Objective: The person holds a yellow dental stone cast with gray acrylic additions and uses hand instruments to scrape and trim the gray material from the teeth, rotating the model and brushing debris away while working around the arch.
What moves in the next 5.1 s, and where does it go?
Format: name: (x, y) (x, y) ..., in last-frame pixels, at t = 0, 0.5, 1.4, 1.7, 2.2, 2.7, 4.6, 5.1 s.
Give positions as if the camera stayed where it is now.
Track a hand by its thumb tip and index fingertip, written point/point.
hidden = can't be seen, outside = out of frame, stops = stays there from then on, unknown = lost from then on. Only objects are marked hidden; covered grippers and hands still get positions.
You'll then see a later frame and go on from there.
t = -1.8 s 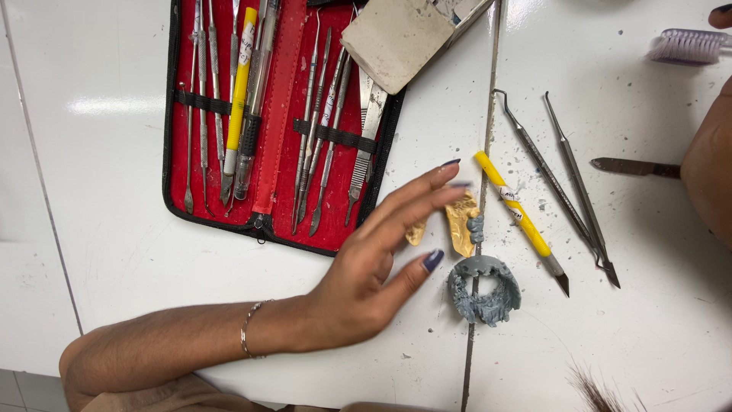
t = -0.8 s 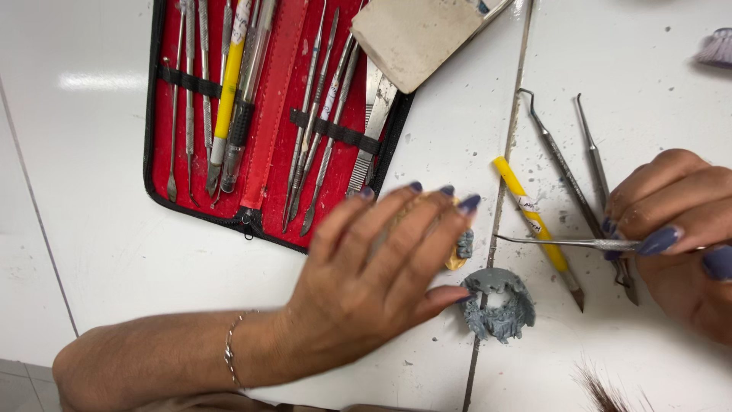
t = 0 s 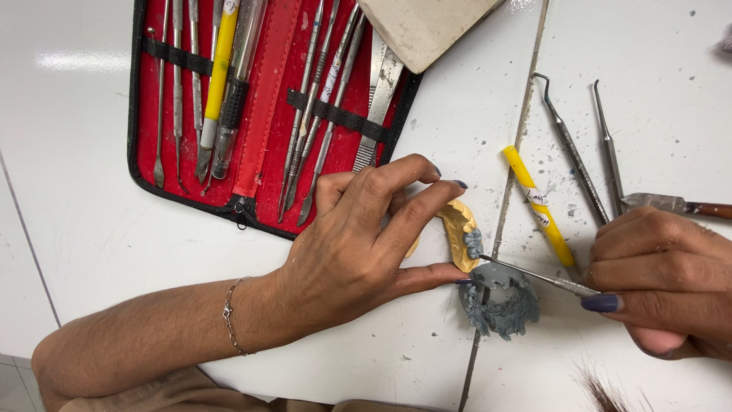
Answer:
yellow dental cast with gray teeth: (456, 225) (439, 228) (441, 222) (444, 219) (438, 218) (465, 215) (463, 209) (466, 249)
steel wax carver with curved tip: (606, 300) (588, 305) (589, 304) (592, 301) (577, 296) (598, 290) (608, 275) hidden
left hand: (464, 296)/(452, 195) (446, 293)/(438, 204) (446, 286)/(441, 198) (448, 284)/(446, 197) (443, 280)/(440, 197) (468, 275)/(467, 195) (473, 263)/(463, 190) (477, 291)/(492, 224)
right hand: (609, 345)/(593, 312) (583, 342)/(575, 317) (584, 345)/(574, 318) (589, 344)/(580, 313) (575, 335)/(564, 308) (589, 329)/(588, 306) (618, 309)/(616, 291) unknown

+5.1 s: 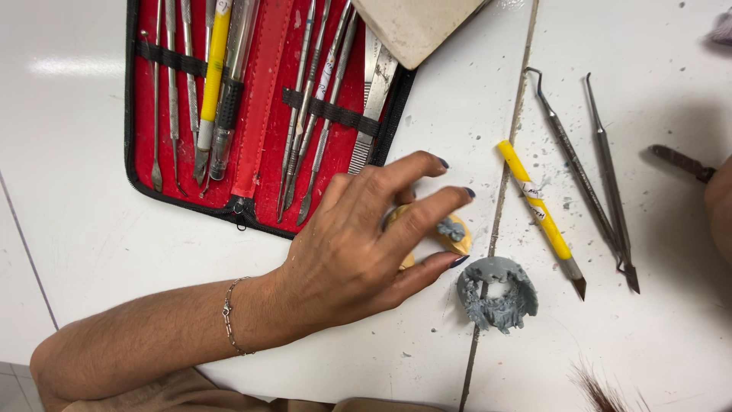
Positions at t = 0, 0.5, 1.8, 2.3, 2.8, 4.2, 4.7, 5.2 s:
yellow dental cast with gray teeth: (444, 227) (461, 209) (432, 191) (433, 189) (434, 187) stops
steel wax carver with curved tip: hidden hidden (593, 214) (584, 216) (583, 216) (597, 228) (589, 229) (595, 235)
left hand: (460, 271)/(468, 199) (467, 292)/(495, 167) (449, 257)/(439, 167) (449, 254)/(439, 165) (450, 251)/(441, 163) (450, 246)/(443, 162) stops

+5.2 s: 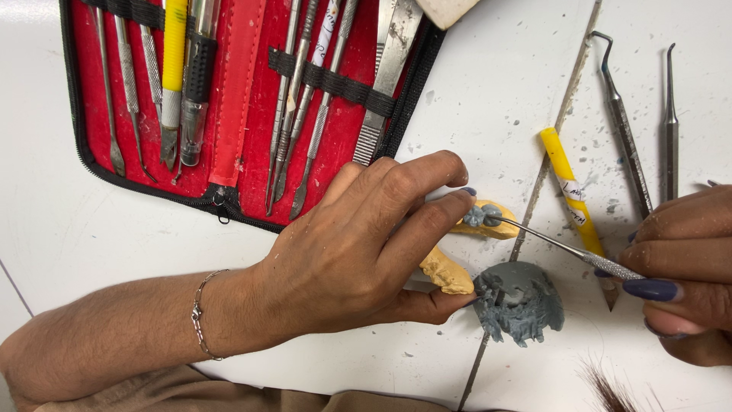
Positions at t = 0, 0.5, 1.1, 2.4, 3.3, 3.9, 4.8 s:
left hand: (469, 314)/(467, 207) (469, 306)/(469, 200) (468, 306)/(470, 200) (473, 312)/(474, 205) stops
right hand: (627, 324)/(628, 293) (650, 318)/(630, 281) (657, 317)/(633, 278) (644, 320)/(635, 288) (637, 325)/(639, 291) (631, 331)/(626, 297) (636, 327)/(639, 304)

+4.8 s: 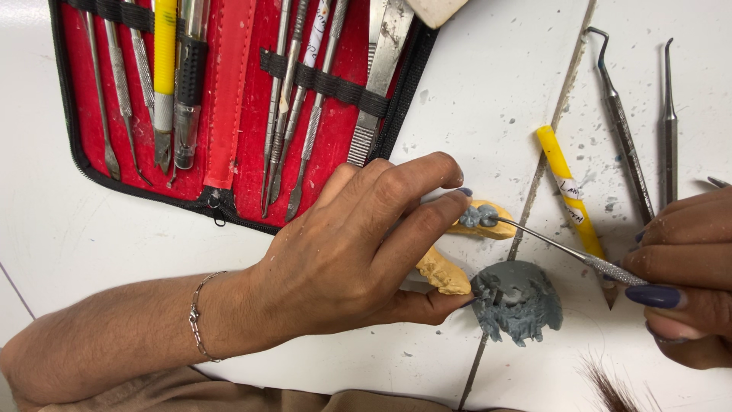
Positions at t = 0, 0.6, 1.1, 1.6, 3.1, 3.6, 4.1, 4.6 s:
yellow dental cast with gray teeth: (453, 232) (452, 230) (468, 240) (553, 331) outside outside outside (544, 363)
steel wax carver with curved tip: (647, 286) (644, 283) hidden hidden hidden outside outside outside
left hand: (466, 313)/(464, 206) (463, 310)/(460, 207) (455, 304)/(498, 220) (462, 361)/(598, 337) outside outside outside outside/(511, 394)
right hand: (631, 325)/(634, 302) (622, 323)/(631, 297) (670, 272)/(683, 248) outside outside outside outside outside

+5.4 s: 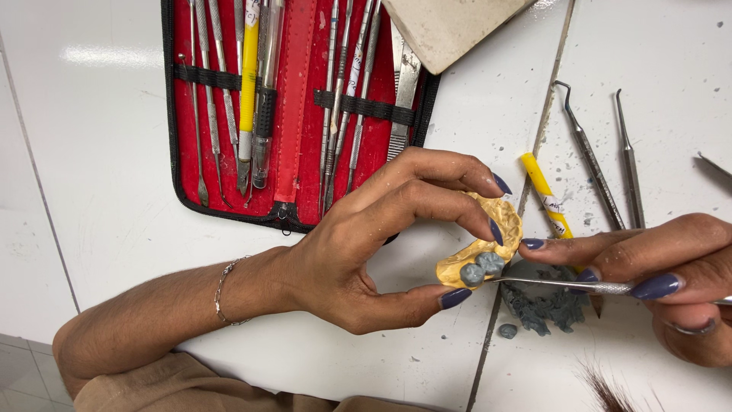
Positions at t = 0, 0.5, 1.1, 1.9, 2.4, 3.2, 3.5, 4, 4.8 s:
yellow dental cast with gray teeth: (489, 240) (490, 242) (489, 233) (489, 222) (491, 224) (486, 238) (491, 249) (563, 353) (623, 347)
steel wax carver with curved tip: (638, 291) (631, 292) (627, 291) (627, 289) (625, 289) (697, 176) (641, 175) (643, 166) (643, 166)
left hand: (450, 294)/(468, 230) (451, 294)/(467, 235) (449, 286)/(467, 228) (454, 279)/(466, 217) (453, 279)/(467, 222) (475, 291)/(489, 271) (495, 317)/(504, 280) (566, 409)/(569, 371) outside/(666, 369)
right hand: (689, 311)/(638, 273) (671, 316)/(618, 272) (667, 289)/(592, 260) (651, 276)/(582, 275) (645, 277)/(579, 278) (633, 212)/(652, 220) (619, 217)/(662, 234) (620, 352)/(566, 271) (718, 355)/(608, 282)

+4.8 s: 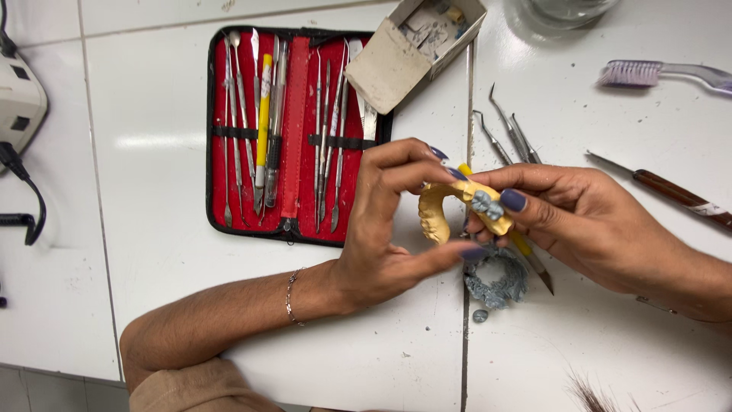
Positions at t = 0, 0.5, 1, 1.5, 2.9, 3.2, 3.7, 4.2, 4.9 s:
yellow dental cast with gray teeth: (460, 201) (468, 156) (467, 172) (471, 181) (468, 189) stops
yellow-handled craft knife: (512, 233) (498, 213) (668, 107) (667, 204) (670, 273) (669, 274) (670, 276) (667, 269) (668, 266)
left hand: (464, 242)/(446, 178) (454, 176)/(468, 114) (444, 194)/(475, 142) (447, 202)/(472, 153) (456, 220)/(473, 169) (456, 221)/(473, 171) stops
right hand: (517, 204)/(475, 191) (521, 210)/(552, 186) (634, 92)/(622, 72) (579, 173)/(568, 150) (565, 218)/(544, 210) (564, 218)/(542, 207) (564, 225)/(546, 215) (558, 205)/(539, 193) (561, 203)/(542, 190)

